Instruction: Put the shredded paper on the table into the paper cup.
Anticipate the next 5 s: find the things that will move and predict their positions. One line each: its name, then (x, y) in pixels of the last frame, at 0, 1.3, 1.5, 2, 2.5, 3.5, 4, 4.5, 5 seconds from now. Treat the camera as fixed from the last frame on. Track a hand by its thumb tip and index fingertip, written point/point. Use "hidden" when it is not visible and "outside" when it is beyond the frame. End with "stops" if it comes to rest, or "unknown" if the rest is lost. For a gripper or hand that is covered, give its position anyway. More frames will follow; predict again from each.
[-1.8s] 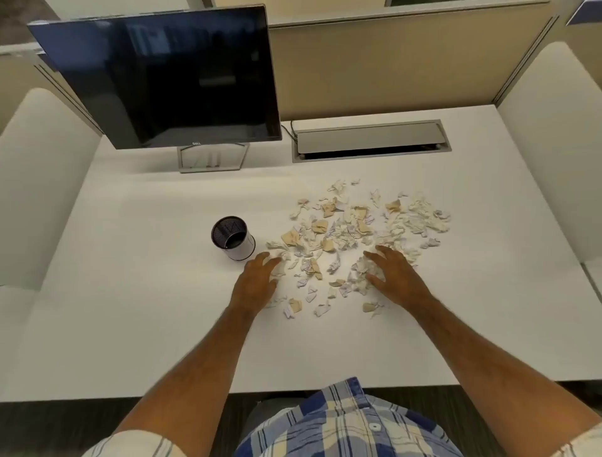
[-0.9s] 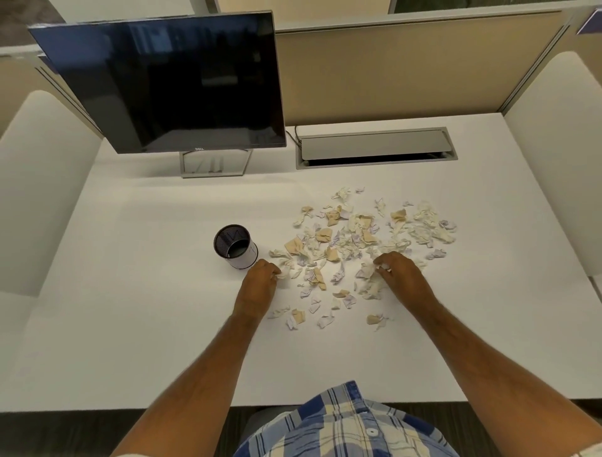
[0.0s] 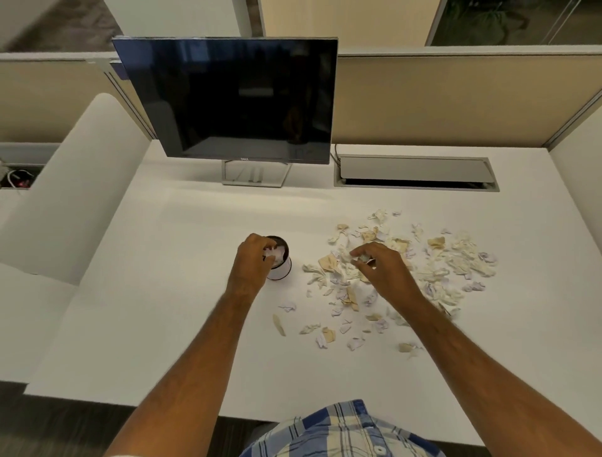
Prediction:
bunch of white paper shreds: hidden (286, 310) (286, 310) (289, 306) (311, 319) (279, 256) (274, 255) hidden hidden
bunch of white and tan paper shreds: hidden hidden (350, 297) (350, 297) (345, 304) (354, 285) (326, 260) (269, 247) (271, 256)
left hand: (269, 257)/(272, 245) (245, 285)/(244, 278) (270, 303)/(261, 295) (294, 333)/(292, 300) (315, 333)/(312, 312) (272, 260)/(276, 253) (255, 250)/(261, 243) (242, 259)/(244, 254) (250, 269)/(251, 269)
right hand: (354, 261)/(352, 256) (307, 249)/(303, 245) (335, 263)/(333, 260) (353, 309)/(356, 284) (346, 312)/(339, 299) (356, 291)/(354, 289) (325, 264)/(326, 262) (270, 252)/(270, 245) (310, 246)/(306, 244)

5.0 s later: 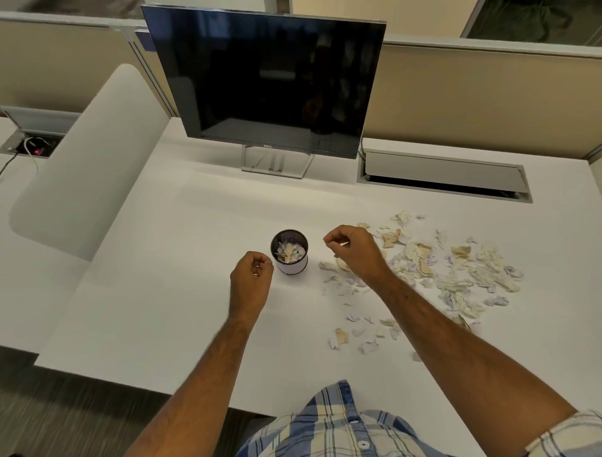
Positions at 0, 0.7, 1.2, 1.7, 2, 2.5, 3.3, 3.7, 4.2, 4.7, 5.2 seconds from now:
bunch of tan and white paper shreds: (339, 338) (339, 338) (348, 329) (346, 323) (337, 308) (291, 245) hidden hidden hidden hidden hidden
bunch of white paper shreds: hidden (389, 324) (379, 332) (373, 331) (373, 327) (354, 284) (292, 241) (293, 251) hidden hidden hidden
bunch of cream paper shreds: hidden hidden hidden hidden hidden hidden hidden hidden (333, 271) (338, 275) (331, 287)
left hand: (268, 263)/(268, 263) (335, 352)/(342, 318) (348, 337)/(357, 313) (348, 327)/(346, 327) (339, 311)/(341, 310) (291, 244)/(292, 240) (260, 254)/(267, 248) (277, 258)/(279, 256) (325, 290)/(329, 273) (322, 287)/(342, 267) (325, 288)/(332, 284)
right hand: (332, 244)/(327, 242) (392, 323)/(389, 311) (373, 346)/(370, 319) (379, 331)/(374, 327) (383, 324)/(377, 321) (359, 283)/(357, 282) (299, 241)/(296, 235) (325, 244)/(320, 240) (369, 273)/(366, 267) (374, 291)/(356, 266) (367, 285)/(353, 280)

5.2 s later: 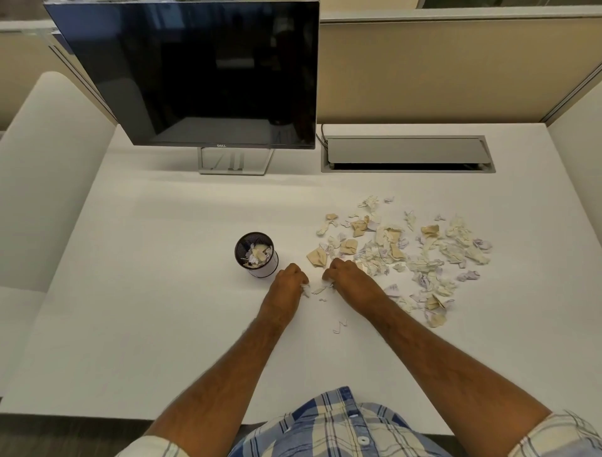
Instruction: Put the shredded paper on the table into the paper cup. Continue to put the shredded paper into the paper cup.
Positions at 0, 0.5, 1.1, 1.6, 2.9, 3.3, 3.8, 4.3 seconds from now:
bunch of cream paper shreds: (304, 285) (300, 285) (267, 250) (257, 252) hidden hidden hidden hidden
bunch of white paper shreds: (328, 281) (334, 279) (327, 257) (295, 254) (255, 250) hidden hidden hidden
few small white paper shreds: hidden hidden hidden hidden hidden (322, 295) (322, 295) (338, 310)
left hand: (298, 287)/(305, 282) (294, 288)/(299, 285) (262, 251)/(270, 246) (241, 249)/(249, 243) (240, 258)/(243, 253) (281, 278)/(293, 270) (341, 332)/(324, 285) (341, 317)/(341, 305)
right hand: (340, 279)/(326, 275) (341, 281)/(331, 278) (330, 261)/(324, 255) (301, 256)/(292, 251) (285, 237)/(280, 232) (346, 253)/(340, 249) (397, 297)/(394, 289) (396, 327)/(399, 302)

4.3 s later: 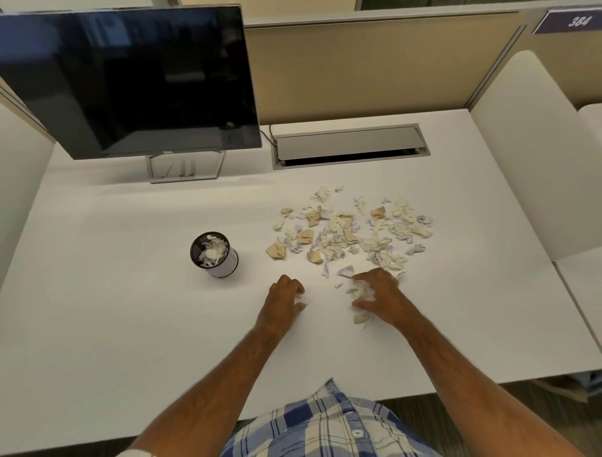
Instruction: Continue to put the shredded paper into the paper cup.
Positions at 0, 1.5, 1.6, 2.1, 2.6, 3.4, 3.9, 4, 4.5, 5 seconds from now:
few small white paper shreds: (300, 298) (210, 249) (211, 249) hidden hidden hidden hidden hidden hidden hidden
bunch of cream paper shreds: (363, 292) (299, 259) (290, 259) (217, 240) (208, 248) hidden hidden hidden hidden hidden
left hand: (303, 303)/(302, 292) (206, 257)/(207, 247) (203, 255)/(206, 246) (184, 257)/(188, 252) (194, 260)/(194, 257) (274, 266)/(280, 246) (269, 255)/(289, 243) (273, 255)/(286, 247) (274, 268)/(276, 259) (273, 271)/(271, 273)
right hand: (355, 304)/(355, 281) (300, 264)/(295, 260) (290, 263)/(286, 259) (223, 244)/(219, 243) (244, 242)/(240, 239) (336, 258)/(331, 253) (328, 268)/(316, 258) (326, 268)/(318, 262) (331, 266)/(328, 268) (325, 262)/(321, 261)

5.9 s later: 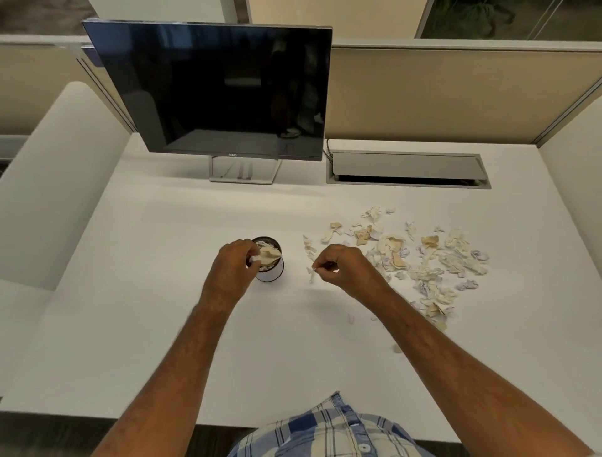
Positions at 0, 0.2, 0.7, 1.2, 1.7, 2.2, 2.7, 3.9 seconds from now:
bunch of white and tan paper shreds: (315, 269) (292, 260) (260, 254) hidden hidden hidden hidden hidden
left hand: (256, 262)/(256, 257) (245, 260)/(251, 259) (241, 261)/(241, 246) (255, 273)/(257, 250) (260, 270)/(266, 251) (276, 274)/(270, 250) (290, 277)/(276, 256) (312, 272)/(329, 242)
right hand: (321, 269)/(316, 268) (297, 261)/(292, 260) (271, 260)/(267, 257) (267, 260)/(264, 262) (277, 251)/(270, 254) (302, 252)/(290, 253) (333, 261)/(322, 263) (344, 266)/(340, 246)

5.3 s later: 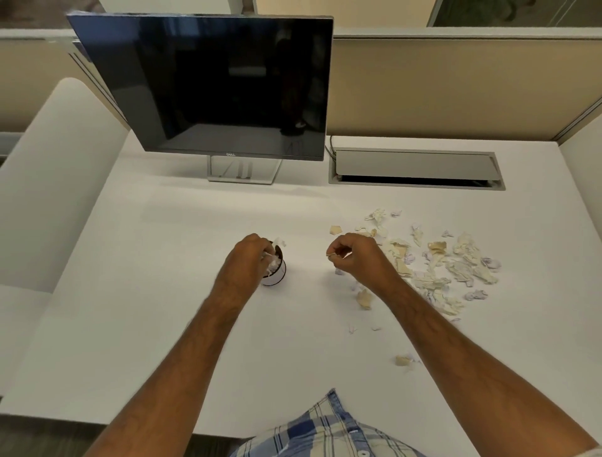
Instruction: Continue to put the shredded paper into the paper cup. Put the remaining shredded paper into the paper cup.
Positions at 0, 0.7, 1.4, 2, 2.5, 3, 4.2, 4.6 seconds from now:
bunch of white paper shreds: (273, 254) (254, 265) hidden hidden hidden hidden hidden hidden
bunch of cream paper shreds: (337, 253) (265, 252) (264, 263) hidden hidden hidden hidden hidden
left hand: (268, 258)/(271, 255) (236, 259)/(238, 258) (278, 285)/(271, 268) (276, 275)/(261, 274) (275, 282)/(256, 262) (282, 295)/(272, 259) (332, 318)/(319, 284) (350, 336)/(330, 268)
right hand: (334, 258)/(330, 257) (264, 252)/(265, 249) (268, 259)/(265, 258) (273, 271)/(270, 270) (266, 273)/(265, 271) (266, 276)/(280, 287) (368, 282)/(361, 267) (363, 308)/(359, 272)

